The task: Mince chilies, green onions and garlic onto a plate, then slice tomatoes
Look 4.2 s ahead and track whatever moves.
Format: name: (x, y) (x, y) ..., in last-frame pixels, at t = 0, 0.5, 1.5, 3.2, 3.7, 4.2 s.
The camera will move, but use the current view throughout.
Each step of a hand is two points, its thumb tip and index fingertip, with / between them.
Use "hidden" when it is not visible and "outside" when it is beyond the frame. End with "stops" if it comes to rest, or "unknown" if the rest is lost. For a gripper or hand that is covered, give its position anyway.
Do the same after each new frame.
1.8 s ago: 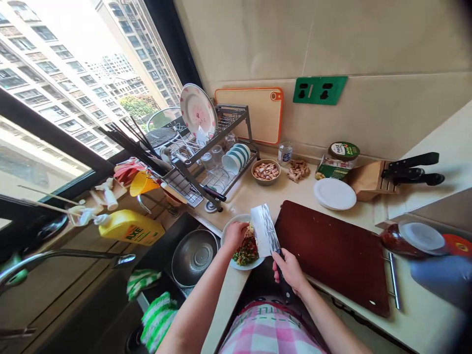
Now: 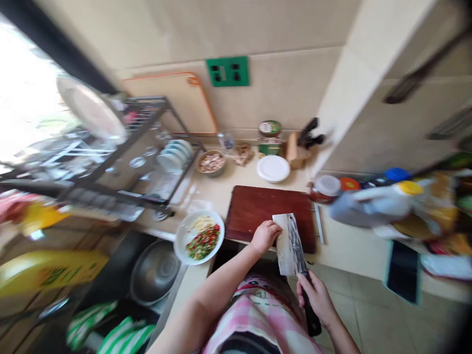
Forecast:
steel cleaver with black handle: (291, 251) (205, 224) hidden hidden hidden (288, 230)
pinkish garlic clove: hidden hidden hidden hidden (204, 162) (259, 201)
left hand: (279, 231)/(280, 232) (195, 233)/(198, 230) (201, 194)/(203, 192) (194, 159)/(196, 159) (204, 164)/(203, 163) (257, 199)/(258, 196)
right hand: (295, 272)/(296, 282) (208, 236)/(216, 240) unknown

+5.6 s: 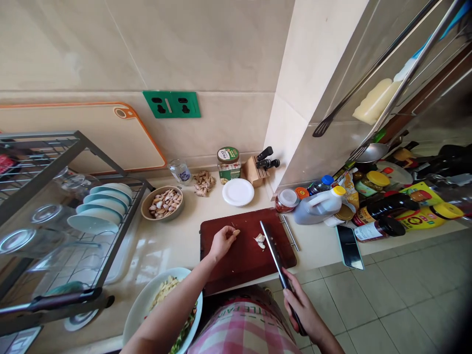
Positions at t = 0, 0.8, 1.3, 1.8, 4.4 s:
steel cleaver with black handle: (274, 258) (271, 248) (269, 243) hidden (272, 253)
garlic clove: hidden hidden hidden (235, 213) (241, 246)
left hand: (239, 232)/(236, 234) (204, 214)/(204, 216) (182, 194)/(181, 197) (231, 214)/(231, 214) (191, 198)/(189, 199)

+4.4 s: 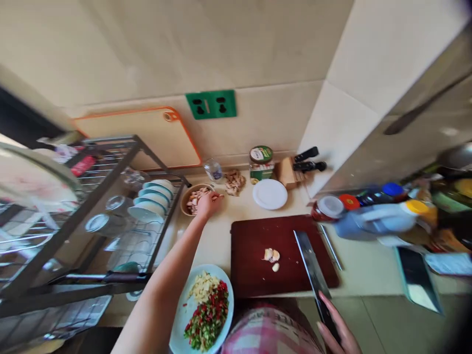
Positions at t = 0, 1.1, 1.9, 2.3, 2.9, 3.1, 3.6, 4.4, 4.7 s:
steel cleaver with black handle: (313, 272) (332, 273) (327, 262) (327, 253) (326, 240) stops
plump garlic clove: (217, 196) hidden (293, 246) (303, 244) (311, 268) (311, 271) (307, 274) (299, 269) (299, 262)
garlic clove: (275, 256) (295, 242) (307, 251) stops
left hand: (226, 199)/(224, 200) (300, 239)/(299, 239) (286, 241)/(288, 238) (304, 246)/(304, 241) (317, 270)/(309, 271) (320, 276)/(308, 275) (316, 281)/(302, 274) (306, 268)/(300, 262) (298, 263)/(298, 258)
right hand: (321, 321)/(320, 298) (335, 319)/(335, 293) (340, 306)/(338, 282) unknown

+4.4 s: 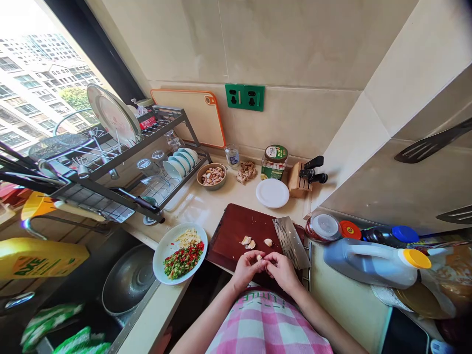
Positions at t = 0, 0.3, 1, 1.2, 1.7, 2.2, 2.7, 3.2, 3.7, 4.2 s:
plump garlic clove: (260, 258) (263, 253) (268, 241) (268, 245) (275, 257) (265, 249) (269, 256) (271, 257) (265, 255) (265, 255)
garlic clove: (251, 245) (251, 245) (251, 245) (251, 245) (251, 245) (251, 245) (251, 245) (251, 245) (258, 246) (266, 248)
left hand: (265, 259)/(266, 255) (264, 256)/(267, 252) (270, 244)/(271, 237) (271, 251)/(271, 242) (275, 257)/(279, 253) (265, 249)/(265, 243) (269, 254)/(269, 249) (270, 253)/(269, 255) (254, 247)/(252, 244) (267, 250)/(269, 246)
right hand: (263, 260)/(263, 264) (276, 253)/(277, 256) (276, 247)/(274, 249) (270, 248)/(268, 250) (272, 255)/(274, 259) (270, 252)/(268, 250) (273, 258)/(274, 262) (277, 257)/(276, 261) (280, 254)/(281, 256) (270, 246)/(269, 250)

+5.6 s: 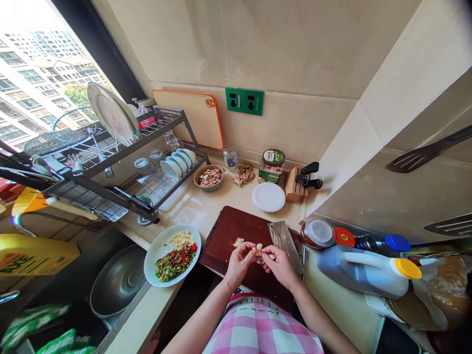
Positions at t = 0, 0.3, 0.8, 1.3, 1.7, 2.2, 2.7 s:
pinkish garlic clove: (238, 242) (238, 242) (238, 242) (243, 243) (246, 244) (257, 255) (253, 253)
papery garlic skins: hidden hidden hidden (267, 256) (267, 267) (265, 266) (263, 262)
left hand: (258, 250)/(256, 249) (259, 252)/(258, 250) (256, 251)/(259, 249) (252, 248)/(254, 240) (247, 247)/(248, 241) (256, 257)/(261, 250) (258, 254)/(259, 250)
right hand: (261, 253)/(260, 255) (263, 256)/(261, 259) (263, 255)/(263, 259) (271, 258)/(271, 261) (264, 258)/(268, 260) (259, 254)/(260, 258) (261, 256)/(263, 260)

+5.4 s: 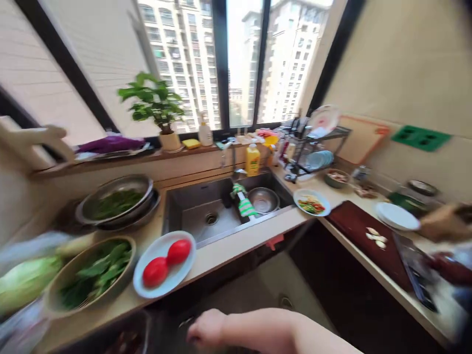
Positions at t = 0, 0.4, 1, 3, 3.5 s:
steel cleaver with black handle: (413, 264) (413, 264) (405, 258) hidden (407, 260)
right hand: (196, 348)/(190, 351) (406, 298)/(394, 293) (417, 267)/(415, 266) unknown

